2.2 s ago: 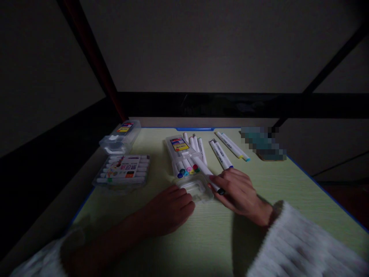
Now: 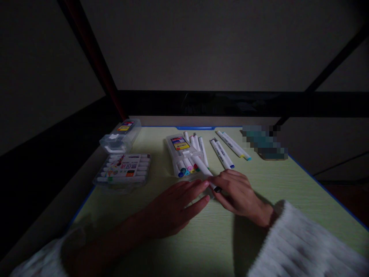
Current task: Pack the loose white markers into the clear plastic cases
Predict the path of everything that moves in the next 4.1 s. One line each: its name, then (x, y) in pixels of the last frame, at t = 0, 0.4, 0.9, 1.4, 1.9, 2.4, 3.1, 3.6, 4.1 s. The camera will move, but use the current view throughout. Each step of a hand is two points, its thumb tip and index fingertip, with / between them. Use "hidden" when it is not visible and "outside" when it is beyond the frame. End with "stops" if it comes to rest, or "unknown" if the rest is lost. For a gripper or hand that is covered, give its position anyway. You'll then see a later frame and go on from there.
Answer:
white marker with black cap: (205, 171) (204, 170) (203, 169) (202, 168) (201, 167) stops
left hand: (187, 206)/(208, 201) (187, 205)/(206, 198) (191, 206)/(206, 198) (197, 206)/(207, 194) (198, 208)/(207, 194) (197, 207)/(206, 193) (196, 208)/(205, 196) (198, 208)/(205, 194) (194, 208)/(205, 197)
right hand: (214, 189)/(207, 185) (213, 188)/(207, 184) (212, 187)/(206, 184) (211, 186)/(203, 181) (210, 185)/(203, 181) (209, 185)/(203, 182) (208, 185)/(201, 179) stops

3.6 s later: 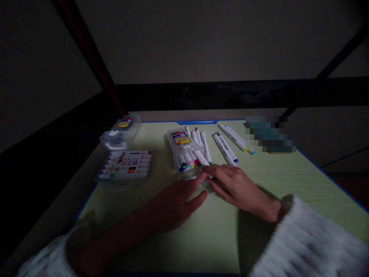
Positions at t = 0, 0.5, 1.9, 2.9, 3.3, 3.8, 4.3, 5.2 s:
white marker with black cap: (202, 160) (202, 160) (200, 158) (199, 156) (197, 153) stops
left hand: (200, 203)/(208, 190) (197, 204)/(208, 193) (198, 202)/(210, 189) (195, 204)/(206, 195) (194, 204)/(206, 195) (192, 204)/(205, 197) stops
right hand: (209, 180)/(201, 173) (210, 181)/(202, 173) (211, 177)/(201, 167) (210, 177)/(203, 165) (210, 177)/(201, 162) (209, 176)/(200, 158) stops

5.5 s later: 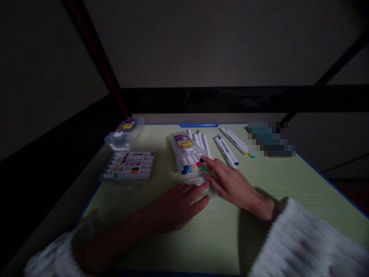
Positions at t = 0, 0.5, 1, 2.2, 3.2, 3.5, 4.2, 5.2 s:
left hand: (195, 207)/(205, 199) (198, 208)/(206, 202) (190, 209)/(184, 206) (189, 198)/(185, 187) (183, 185)/(188, 169) (183, 182)/(185, 167) (184, 178)/(184, 167) (183, 175)/(181, 169)
right hand: (208, 177)/(201, 158) (214, 176)/(208, 173) (209, 194)/(216, 194) (212, 193)/(207, 181) (207, 180)/(200, 157) (207, 177)/(201, 155) (206, 175)/(201, 160) (204, 174)/(201, 162)

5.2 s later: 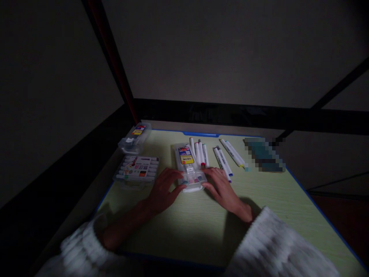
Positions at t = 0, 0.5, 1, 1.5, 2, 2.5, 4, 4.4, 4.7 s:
left hand: (185, 185)/(183, 180) (184, 183)/(183, 165) (183, 183)/(183, 166) (183, 183)/(184, 167) (184, 184)/(185, 169) (185, 184)/(188, 171) (185, 187)/(192, 177) (185, 187)/(191, 177) (183, 184)/(189, 175)
right hand: (202, 185)/(200, 174) (202, 184)/(200, 173) (202, 184)/(199, 172) (201, 183)/(198, 171) (195, 183)/(193, 172) (196, 185)/(191, 173) (196, 187)/(191, 177) (196, 186)/(191, 177) (193, 184)/(189, 176)

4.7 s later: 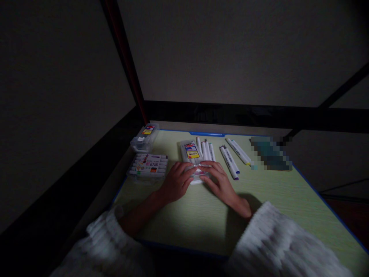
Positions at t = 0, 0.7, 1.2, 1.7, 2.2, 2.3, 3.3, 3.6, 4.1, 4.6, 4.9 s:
clear plastic case filled with markers: (193, 160) (184, 147) (179, 143) (173, 140) (171, 139) (171, 138) (165, 137) stops
left hand: (193, 178)/(198, 169) (185, 171)/(190, 160) (188, 186)/(191, 190) (186, 190)/(182, 195) (183, 177)/(182, 183) (176, 167)/(176, 166) (161, 172)/(165, 159) (160, 171)/(163, 161) (162, 160)/(161, 159) (147, 147)/(141, 135) (150, 146)/(144, 135)
right hand: (202, 178)/(198, 170) (188, 159)/(185, 152) (182, 150)/(179, 144) (177, 147)/(172, 140) (174, 145)/(170, 138) (174, 145)/(170, 138) (167, 145)/(162, 138) (166, 146)/(161, 137) (172, 158)/(168, 141) (195, 181)/(185, 164) (198, 177)/(189, 163)

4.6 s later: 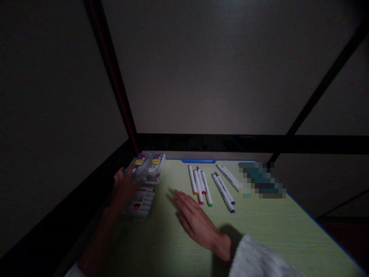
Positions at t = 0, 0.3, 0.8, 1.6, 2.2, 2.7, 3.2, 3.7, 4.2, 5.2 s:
empty clear plastic case: (137, 165) (138, 166) (139, 165) (140, 165) (138, 161) (143, 149) (179, 171) (180, 180) (181, 185) (181, 186)
left hand: (138, 180)/(133, 168) (141, 179)/(135, 167) (141, 180)/(135, 169) (142, 181)/(136, 171) (142, 179)/(135, 169) (147, 173)/(138, 164) (176, 197)/(172, 185) (180, 205)/(177, 189) (179, 203)/(178, 188) (184, 196)/(183, 194)
right hand: (183, 217)/(171, 198) (185, 211)/(175, 196) (183, 215)/(171, 202) (181, 217)/(170, 204) (180, 218)/(170, 205) (181, 218)/(170, 205) (183, 216)/(189, 189) (185, 212)/(187, 189) (187, 208)/(189, 188) (189, 207)/(190, 188)

